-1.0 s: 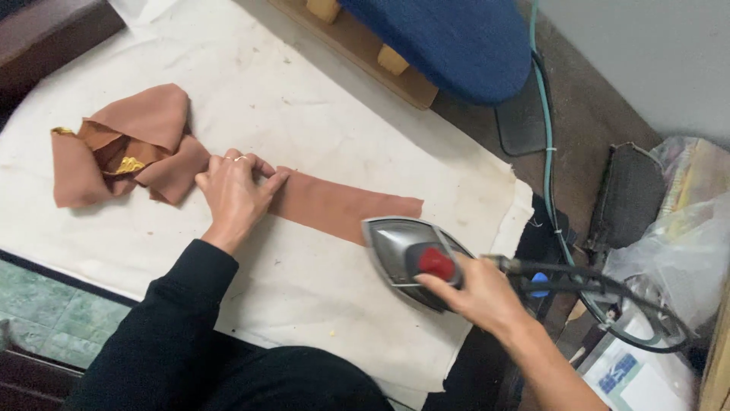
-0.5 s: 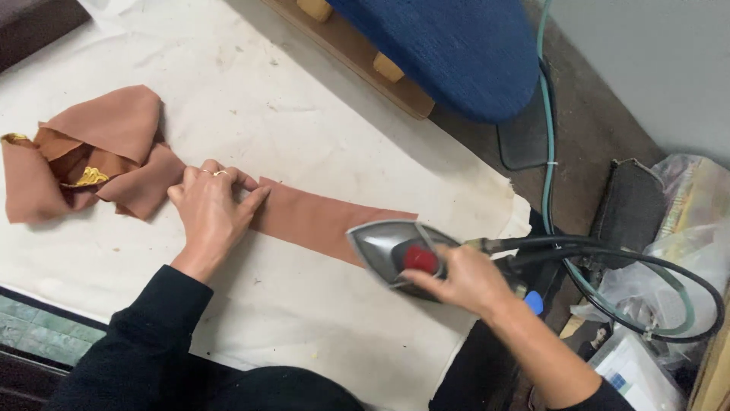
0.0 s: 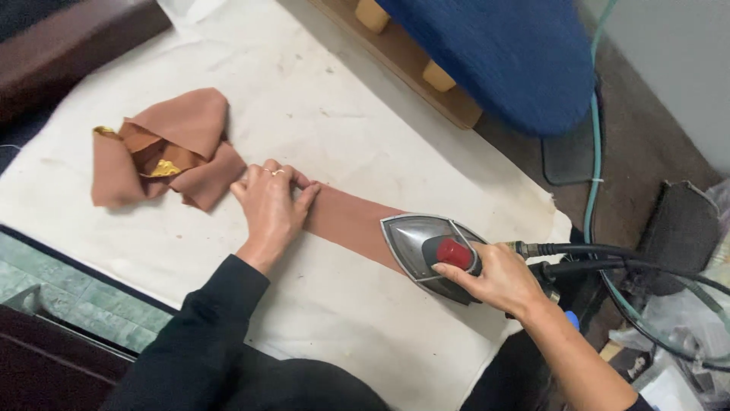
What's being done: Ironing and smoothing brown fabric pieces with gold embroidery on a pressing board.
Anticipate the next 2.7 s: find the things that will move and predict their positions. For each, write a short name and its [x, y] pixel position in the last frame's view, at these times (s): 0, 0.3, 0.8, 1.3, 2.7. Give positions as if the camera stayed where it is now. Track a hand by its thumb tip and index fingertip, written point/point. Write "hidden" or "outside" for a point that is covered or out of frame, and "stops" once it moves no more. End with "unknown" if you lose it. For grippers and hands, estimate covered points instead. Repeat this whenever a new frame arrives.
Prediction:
steam iron with red button: [439, 256] [402, 244] [323, 219] [447, 279] [525, 295]
dark brown wooden pressing block: [74, 55] [74, 55] [74, 55] [74, 55] [363, 222]
left hand: [316, 191]/[305, 190] [313, 191]/[302, 189] [239, 173]/[234, 163] outside [381, 249]/[403, 217]
right hand: [439, 267]/[463, 274] [398, 246]/[424, 263] [304, 214]/[347, 226] [438, 253]/[455, 280] [541, 266]/[544, 308]

